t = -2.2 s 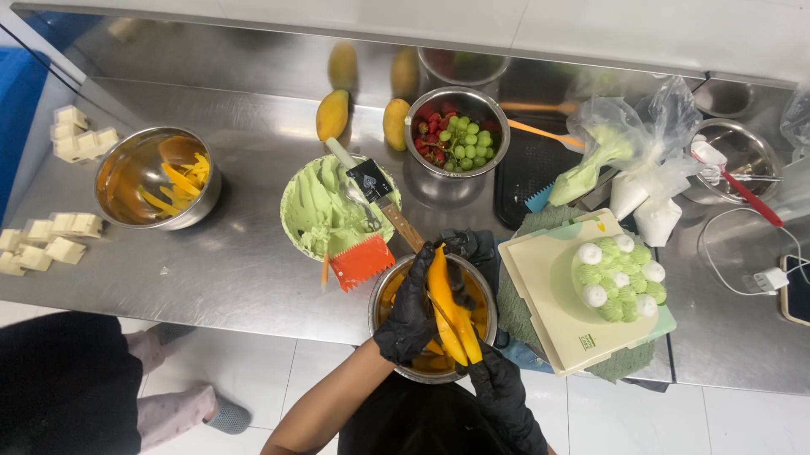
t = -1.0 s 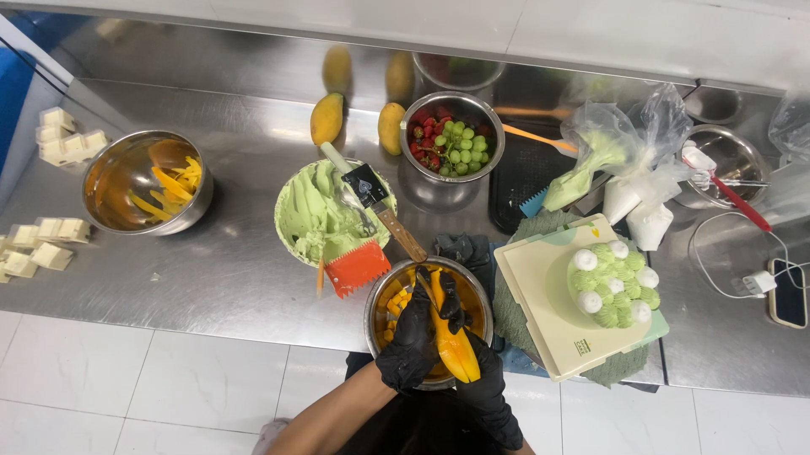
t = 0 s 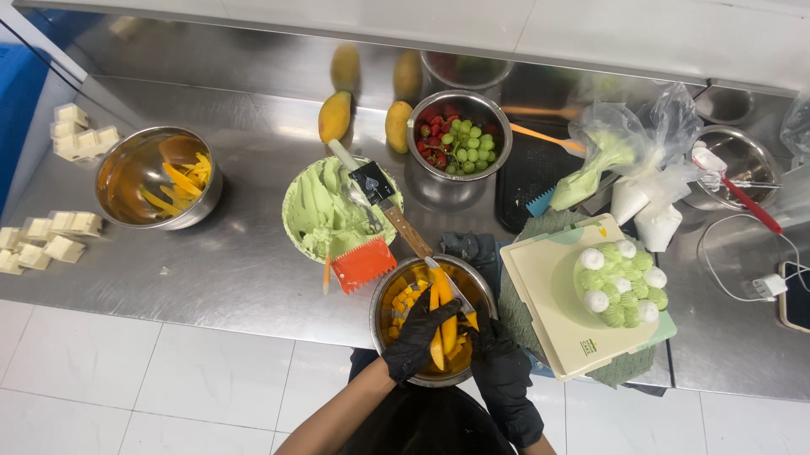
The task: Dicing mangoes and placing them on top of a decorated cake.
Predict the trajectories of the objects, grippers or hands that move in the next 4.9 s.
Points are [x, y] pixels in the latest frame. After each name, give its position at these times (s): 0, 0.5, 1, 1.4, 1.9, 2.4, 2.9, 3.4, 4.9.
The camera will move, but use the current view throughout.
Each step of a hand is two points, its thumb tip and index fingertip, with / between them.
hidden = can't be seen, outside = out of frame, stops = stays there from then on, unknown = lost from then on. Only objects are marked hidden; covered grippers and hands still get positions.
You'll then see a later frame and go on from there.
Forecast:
small knife with yellow handle: [461, 301] [465, 332] [451, 320] [457, 338] [441, 321] [448, 334] [443, 330] [441, 328] [435, 325]
large peeled mango slice: [442, 316] [416, 337] [413, 343] [408, 338] [419, 347] [403, 341] [406, 345] [409, 341] [420, 337]
left hand: [453, 306]/[454, 292] [432, 337]/[443, 312] [430, 328]/[441, 320] [422, 319]/[433, 305] [440, 326]/[450, 321] [416, 329]/[430, 314] [430, 332]/[443, 313] [409, 314]/[429, 308] [390, 271]/[436, 279]
right hand: [474, 338]/[479, 312] [492, 362]/[482, 339] [478, 355]/[474, 333] [480, 361]/[471, 341] [468, 352]/[465, 336] [471, 349]/[461, 346] [467, 354]/[459, 342] [461, 344]/[458, 342] [457, 349]/[456, 332]

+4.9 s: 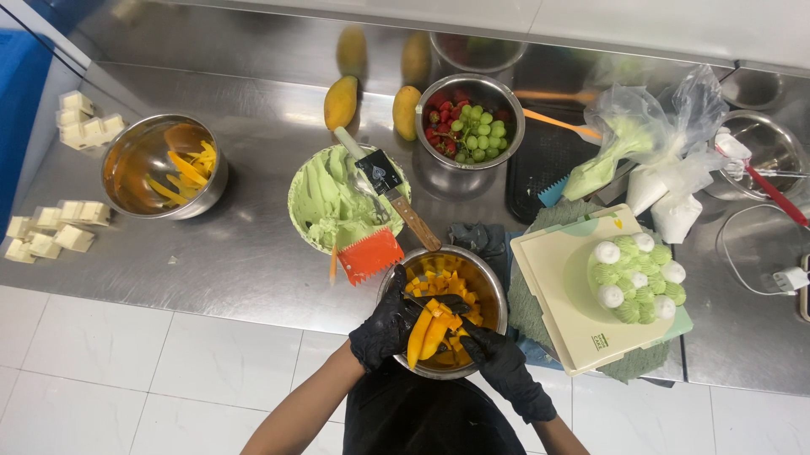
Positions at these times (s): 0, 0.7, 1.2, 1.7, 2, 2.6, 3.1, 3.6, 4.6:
small knife with yellow handle: [443, 320] [469, 307] [464, 332] [469, 322] [462, 340] [444, 322] [457, 337] stops
large peeled mango slice: [428, 334] [408, 333] [423, 335] [418, 331] [418, 330] [424, 344] [405, 343] [412, 351] [406, 344]
left hand: [398, 266]/[445, 274] [422, 320]/[435, 312] [438, 320]/[449, 307] [432, 319]/[441, 304] [430, 315]/[435, 304] [440, 328]/[444, 320] [427, 319]/[435, 307] [439, 327]/[454, 309] [424, 316]/[441, 295]
right hand: [465, 345]/[465, 327] [488, 337]/[477, 339] [470, 354]/[475, 332] [481, 355]/[484, 333] [482, 363]/[476, 347] [465, 353]/[466, 330] [478, 356]/[472, 347] [470, 359]/[468, 340] [474, 361]/[468, 344]

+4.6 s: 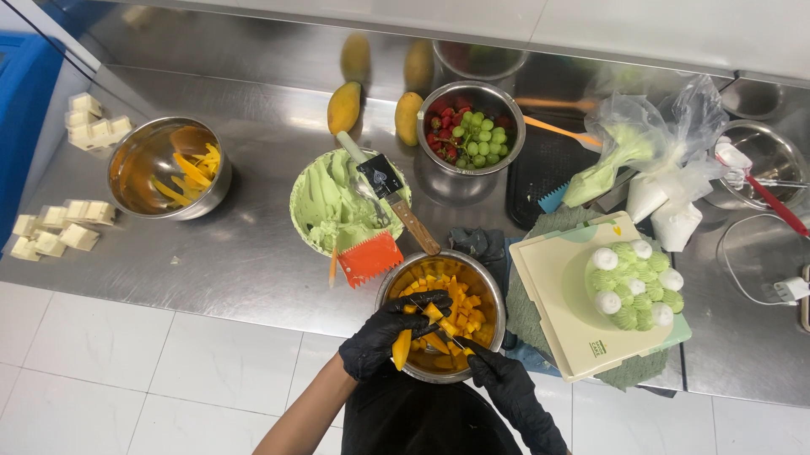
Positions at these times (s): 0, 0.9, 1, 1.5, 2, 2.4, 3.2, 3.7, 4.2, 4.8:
small knife with yellow handle: [449, 336] [448, 323] [447, 323] [461, 322] [467, 344] [461, 336] [459, 333] [449, 335] [455, 323] [458, 343]
large peeled mango slice: [404, 343] [404, 340] [405, 335] [415, 335] [427, 326] [435, 336] [420, 324] [426, 338] [443, 348] [426, 323]
left hand: [422, 315]/[439, 295] [422, 316]/[431, 296] [417, 312]/[423, 292] [422, 318]/[429, 314] [432, 302]/[454, 306] [433, 310]/[457, 311] [419, 319]/[434, 299] [436, 323]/[456, 315] [444, 334]/[466, 315] [425, 316]/[440, 303]

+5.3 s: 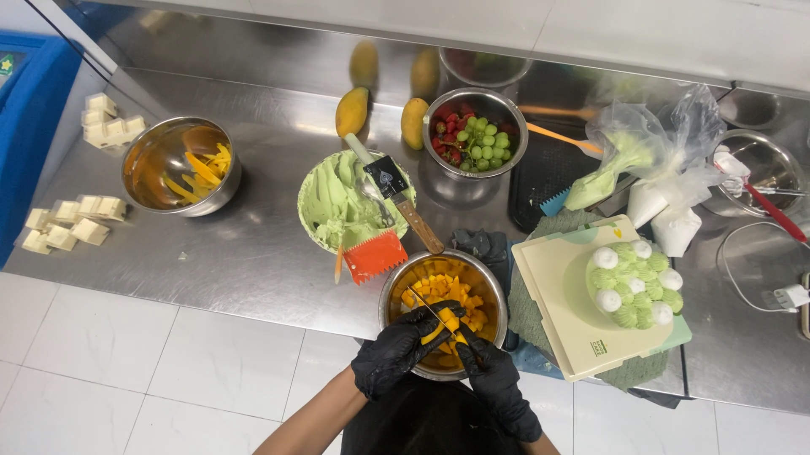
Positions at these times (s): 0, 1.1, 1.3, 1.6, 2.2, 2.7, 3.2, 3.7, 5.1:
small knife with yellow handle: [444, 325] [446, 321] [440, 315] [437, 310] [438, 323] [435, 313] [432, 305] [449, 314] [483, 314]
large peeled mango slice: [439, 326] [445, 313] [446, 312] [446, 315] [424, 297] [440, 308] [441, 308] hidden hidden
left hand: [439, 320]/[455, 308] [434, 307]/[449, 290] [435, 311]/[448, 293] [436, 316]/[449, 295] [421, 298]/[432, 275] [433, 306]/[446, 281] [435, 310]/[446, 292] [427, 313]/[434, 288] [443, 341]/[443, 339]
right hand: [459, 350]/[461, 330] [460, 350]/[462, 335] [455, 343]/[461, 326] [452, 341]/[459, 322] [461, 355]/[461, 337] [449, 339]/[455, 323] [446, 337]/[452, 317] [468, 337]/[463, 320] [493, 345]/[482, 345]

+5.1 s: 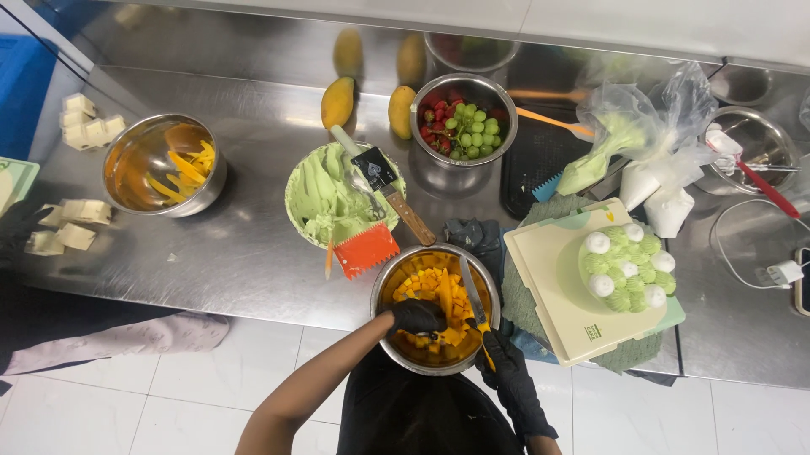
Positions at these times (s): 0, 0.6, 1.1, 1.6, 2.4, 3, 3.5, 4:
small knife with yellow handle: [477, 307] [468, 330] [450, 320] [446, 331] [452, 329] [447, 321] [450, 323] [444, 324]
thin mango strip: hidden [427, 320] [430, 341] [417, 336] [411, 324] [427, 330] [411, 317] [427, 329]
left hand: [439, 336]/[439, 333] [435, 303]/[446, 301] [438, 324]/[450, 325] [425, 322]/[434, 315] [418, 316]/[426, 305] [433, 323]/[441, 314] [414, 311]/[426, 294] [431, 327]/[441, 313]
right hand: [488, 338]/[477, 339] [491, 363]/[487, 339] [468, 350]/[466, 331] [469, 359]/[465, 344] [475, 357]/[470, 340] [463, 345]/[462, 329] [473, 355]/[469, 336] [460, 350]/[459, 332]

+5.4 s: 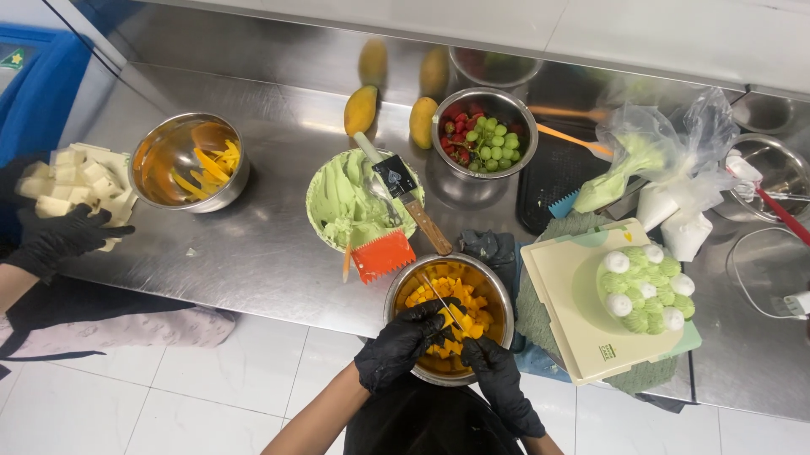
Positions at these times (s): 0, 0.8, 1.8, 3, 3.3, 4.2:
small knife with yellow handle: [454, 320] [456, 326] [453, 327] [497, 318] [500, 321] [490, 343]
left hand: [441, 320]/[453, 305] [440, 311]/[453, 297] [443, 317]/[455, 295] [472, 322]/[462, 302] [470, 314]/[464, 297] [457, 316]/[461, 299]
right hand: [469, 350]/[467, 345] [471, 355]/[473, 342] [469, 357]/[473, 339] [504, 350]/[493, 344] [508, 355]/[497, 346] [503, 370]/[500, 345]

